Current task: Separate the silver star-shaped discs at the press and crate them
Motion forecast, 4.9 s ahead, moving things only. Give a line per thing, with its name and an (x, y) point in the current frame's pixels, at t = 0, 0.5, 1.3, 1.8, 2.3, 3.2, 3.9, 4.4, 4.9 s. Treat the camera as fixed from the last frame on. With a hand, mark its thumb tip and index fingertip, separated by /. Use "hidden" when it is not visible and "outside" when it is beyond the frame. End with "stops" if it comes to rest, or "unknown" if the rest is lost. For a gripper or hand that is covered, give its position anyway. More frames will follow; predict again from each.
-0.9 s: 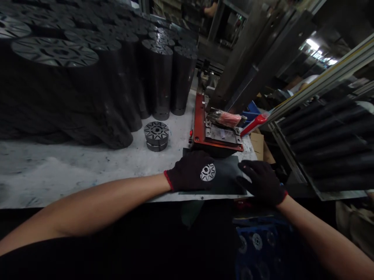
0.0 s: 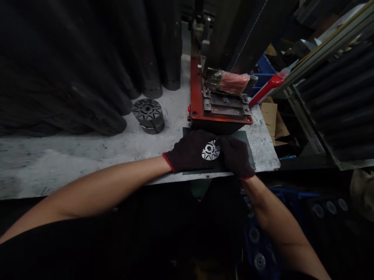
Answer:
left hand: (215, 158)/(217, 147) (212, 163)/(219, 140) (215, 161)/(218, 143) (211, 163)/(216, 137) (210, 162)/(215, 135) (212, 159)/(215, 137) (212, 165)/(215, 137) (211, 160)/(215, 136) (214, 158)/(217, 140)
right hand: (220, 138)/(214, 144) (222, 139)/(218, 136) (217, 146)/(213, 153) (219, 116)/(219, 105) (229, 145)/(221, 147) (223, 139)/(215, 144) (225, 116)/(224, 111) (225, 142)/(217, 147) (216, 153)/(210, 151)

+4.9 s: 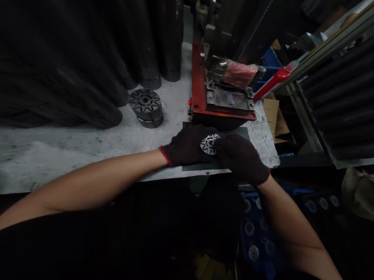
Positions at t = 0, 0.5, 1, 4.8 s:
right hand: (217, 149)/(211, 147) (229, 108)/(226, 107) (218, 140)/(212, 143) (227, 138)/(217, 140)

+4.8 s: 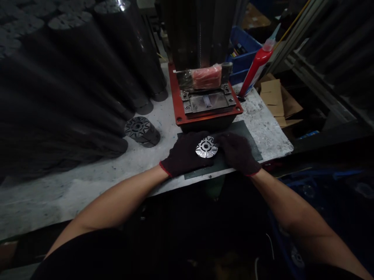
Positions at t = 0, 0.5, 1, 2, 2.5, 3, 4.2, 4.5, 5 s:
right hand: (219, 138)/(212, 142) (215, 145)/(210, 146) (215, 151)/(202, 145) (217, 134)/(216, 143) (206, 120)/(202, 104) (215, 138)/(215, 149) (227, 142)/(223, 144) (215, 138)/(211, 141) (202, 116)/(197, 104)

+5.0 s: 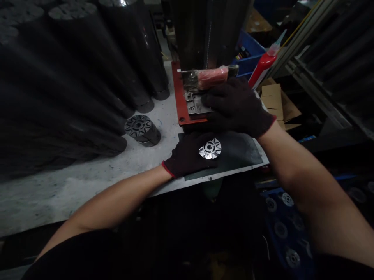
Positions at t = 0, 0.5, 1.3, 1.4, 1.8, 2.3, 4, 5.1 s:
right hand: (207, 117)/(202, 104) (231, 143)/(224, 145) (212, 123)/(207, 104) (207, 118)/(204, 103) (218, 135)/(215, 145) (206, 119)/(204, 101) (234, 140)/(230, 141) unknown

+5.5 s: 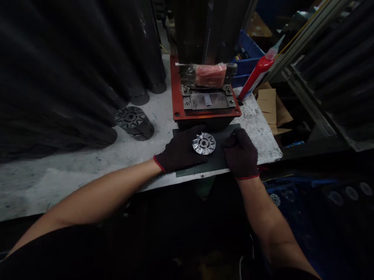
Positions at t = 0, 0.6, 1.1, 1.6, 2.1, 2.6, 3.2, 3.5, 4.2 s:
small silver rectangular insert: hidden hidden hidden hidden hidden hidden (208, 99) (208, 100) (229, 133)
right hand: (229, 142)/(224, 133) (212, 141)/(207, 143) (207, 120)/(203, 100) (214, 135)/(209, 142) (214, 136)/(209, 139) (202, 113)/(201, 104) (210, 145)/(206, 147) (210, 121)/(206, 102) (230, 139)/(225, 138)

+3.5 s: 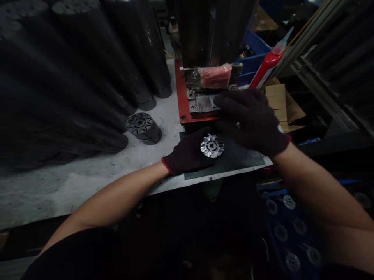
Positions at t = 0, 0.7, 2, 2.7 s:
silver star-patterned disc: (212, 145) (203, 145) (209, 145) (204, 145)
small silver rectangular insert: (213, 101) (237, 133) hidden hidden
left hand: (217, 162)/(215, 127) (214, 161)/(210, 128) (218, 158)/(224, 147) (215, 160)/(209, 128)
right hand: (217, 123)/(211, 104) (238, 140)/(232, 139) (220, 117)/(214, 105) unknown

